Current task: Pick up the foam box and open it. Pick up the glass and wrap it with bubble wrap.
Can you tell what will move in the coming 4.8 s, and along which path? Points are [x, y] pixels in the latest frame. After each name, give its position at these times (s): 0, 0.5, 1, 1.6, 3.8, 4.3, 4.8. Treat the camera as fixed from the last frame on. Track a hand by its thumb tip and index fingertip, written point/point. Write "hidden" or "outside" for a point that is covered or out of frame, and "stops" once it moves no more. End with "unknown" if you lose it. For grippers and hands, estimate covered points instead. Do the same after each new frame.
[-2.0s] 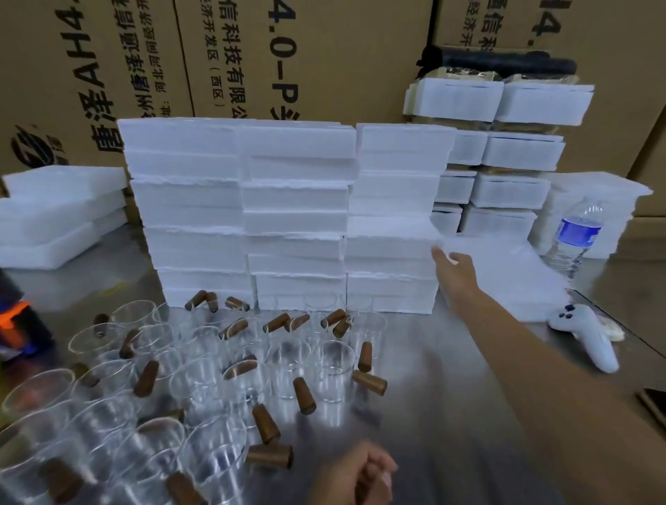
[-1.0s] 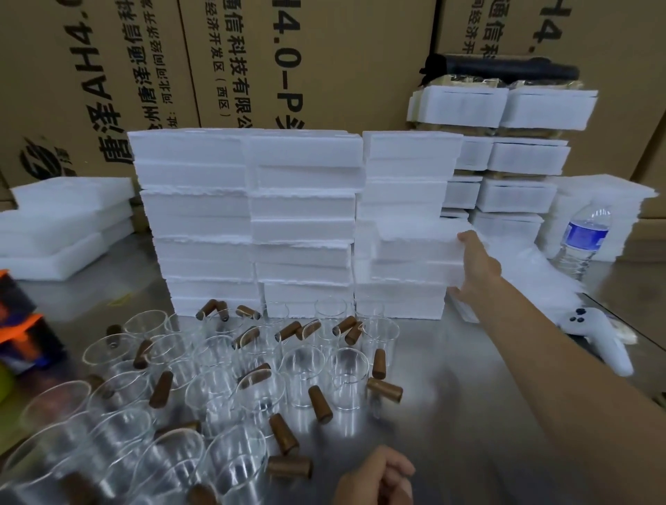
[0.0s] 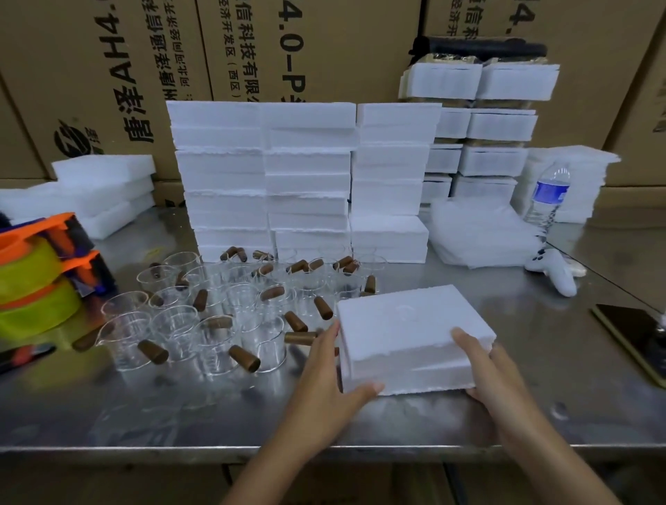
white foam box lid: [413, 329] [398, 329] [400, 331] [517, 288] [535, 320] stops
white foam box base: [411, 379] [386, 378] [391, 376] [397, 349] hidden [407, 367] [414, 356]
glass cup with wooden handle: [346, 295] [346, 295] [346, 295] [346, 295] [346, 295] [351, 295] [390, 244]
left hand: [383, 380]/[344, 312] [361, 366]/[350, 327] [358, 369]/[346, 333] [359, 364]/[362, 355] unknown
right hand: [455, 326]/[456, 330] [375, 360]/[388, 303] [388, 369]/[392, 309] [532, 289]/[532, 296] [378, 282]/[380, 284] [368, 293]/[370, 298] [425, 237]/[415, 252]

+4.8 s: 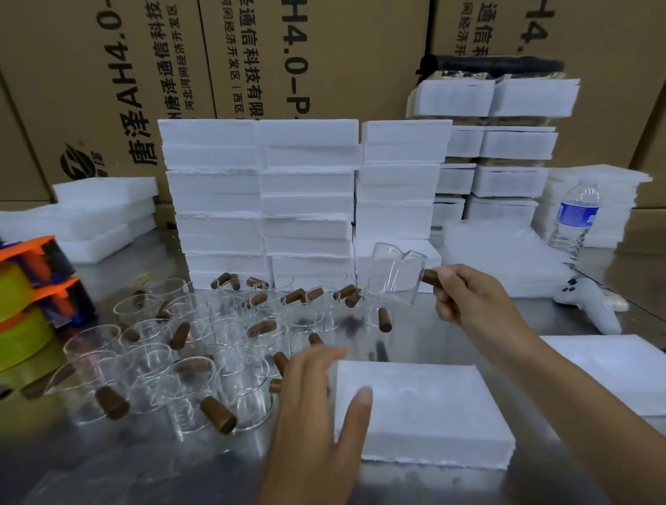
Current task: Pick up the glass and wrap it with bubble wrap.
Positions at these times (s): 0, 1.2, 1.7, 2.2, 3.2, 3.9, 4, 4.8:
glass cup with wooden handle: [396, 273] [388, 292] [380, 290] [372, 289] [300, 207] [392, 296] [398, 296] [463, 293]
bubble wrap sheet: [499, 250] [499, 250] [499, 250] [483, 247] [367, 317] [295, 410] [295, 410] [282, 368]
left hand: [373, 391]/[362, 350] [394, 301]/[375, 280] unknown
right hand: [438, 266]/[426, 284] [514, 244]/[508, 249] [494, 258]/[517, 240] [501, 228]/[506, 229] [412, 302]/[421, 294] [425, 300]/[418, 318] [432, 318]/[424, 328] [483, 325]/[473, 335]

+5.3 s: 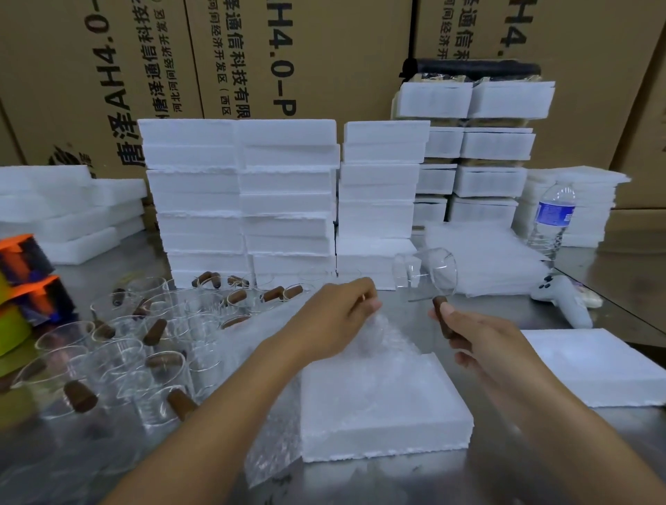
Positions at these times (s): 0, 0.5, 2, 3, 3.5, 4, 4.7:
glass cup with wooden handle: [426, 274] [401, 266] [415, 340] [364, 277] [349, 293] [333, 317] [333, 305]
bubble wrap sheet: [328, 370] [359, 361] [386, 347] [373, 302] [382, 320] [391, 319] [374, 266]
left hand: [376, 295]/[370, 312] [373, 311]/[359, 300] [424, 271]/[422, 283] [303, 205]/[297, 215] [334, 247]/[348, 265] [338, 275]/[354, 278] [308, 263]/[341, 258]
right hand: [437, 304]/[425, 316] [420, 298]/[406, 303] [439, 344]/[452, 356] [368, 335]/[361, 319] unknown

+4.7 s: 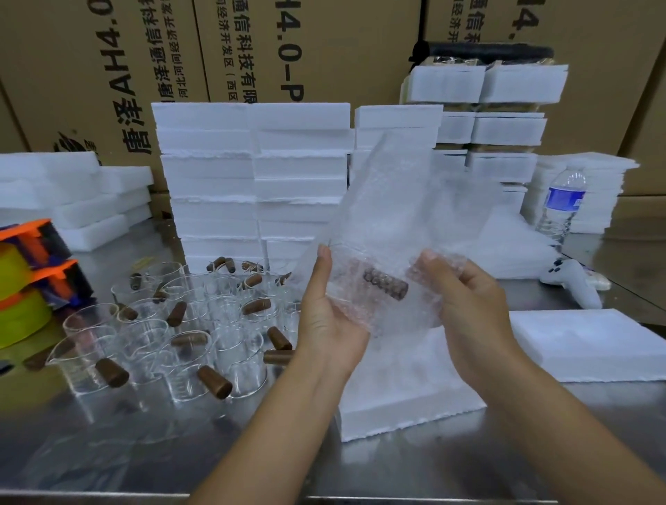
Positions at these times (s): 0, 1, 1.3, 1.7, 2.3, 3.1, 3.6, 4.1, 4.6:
glass cup with wooden handle: [359, 283] [384, 295] [385, 297] [383, 295] [380, 308] [387, 317] [385, 314] stops
bubble wrap sheet: [401, 245] [403, 247] [410, 253] [404, 258] [395, 267] [403, 276] [392, 279] [386, 270] [392, 287]
left hand: [336, 242]/[366, 238] [369, 267]/[378, 267] [401, 319]/[372, 272] [403, 315]/[385, 267] [401, 326]/[381, 271] [420, 339]/[406, 294] [411, 329]/[400, 286] [408, 319]/[392, 273] [413, 327]/[406, 276]
right hand: [421, 251]/[415, 266] [422, 263]/[409, 274] [432, 260]/[425, 279] [433, 259]/[429, 251] [433, 251]/[422, 249] [424, 287]/[418, 287] [421, 277]/[398, 289] [412, 288]/[386, 311] [430, 261]/[397, 300]

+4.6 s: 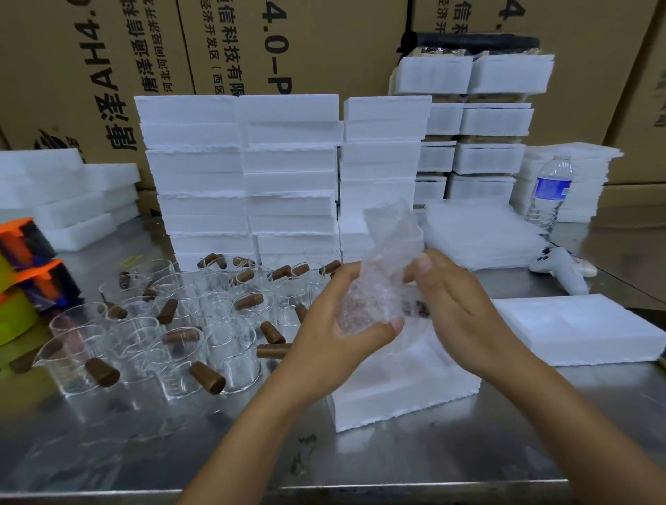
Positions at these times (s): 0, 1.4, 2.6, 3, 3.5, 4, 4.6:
glass cup with wooden handle: [371, 302] [368, 306] [363, 313] [366, 306] [377, 310] [380, 331] [377, 341]
bubble wrap sheet: [383, 276] [370, 302] [362, 311] [381, 301] [386, 309] [385, 331] [381, 341]
left hand: [404, 315]/[396, 264] [412, 330]/[378, 268] [402, 340]/[378, 255] [399, 325]/[372, 302] [410, 335]/[387, 280] [379, 356]/[375, 310] [377, 376]/[358, 366]
right hand: [420, 249]/[388, 289] [380, 284]/[390, 330] [349, 316]/[372, 339] [440, 261]/[418, 268] [420, 289]/[409, 293] [412, 313]/[405, 312] [404, 320]/[411, 321]

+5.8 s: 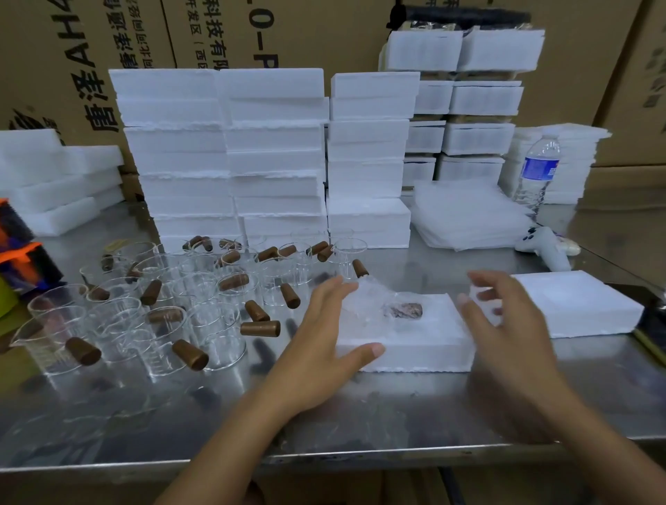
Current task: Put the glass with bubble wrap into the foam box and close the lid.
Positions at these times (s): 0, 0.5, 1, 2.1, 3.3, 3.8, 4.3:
white foam box lid: [562, 303] [544, 296] [496, 173] [387, 277] [396, 296] [387, 302] [385, 303]
white foam box base: [404, 335] [409, 331] [403, 331] [398, 349] [398, 349] [395, 356] [391, 355]
left hand: [383, 344]/[364, 281] [388, 336]/[354, 273] [384, 335]/[339, 270] [349, 296]/[327, 255] unknown
right hand: [460, 294]/[465, 271] [490, 327]/[513, 304] [588, 169]/[550, 172] [465, 263]/[457, 289] [454, 293]/[450, 296] [445, 296]/[444, 299] [444, 296]/[440, 318]

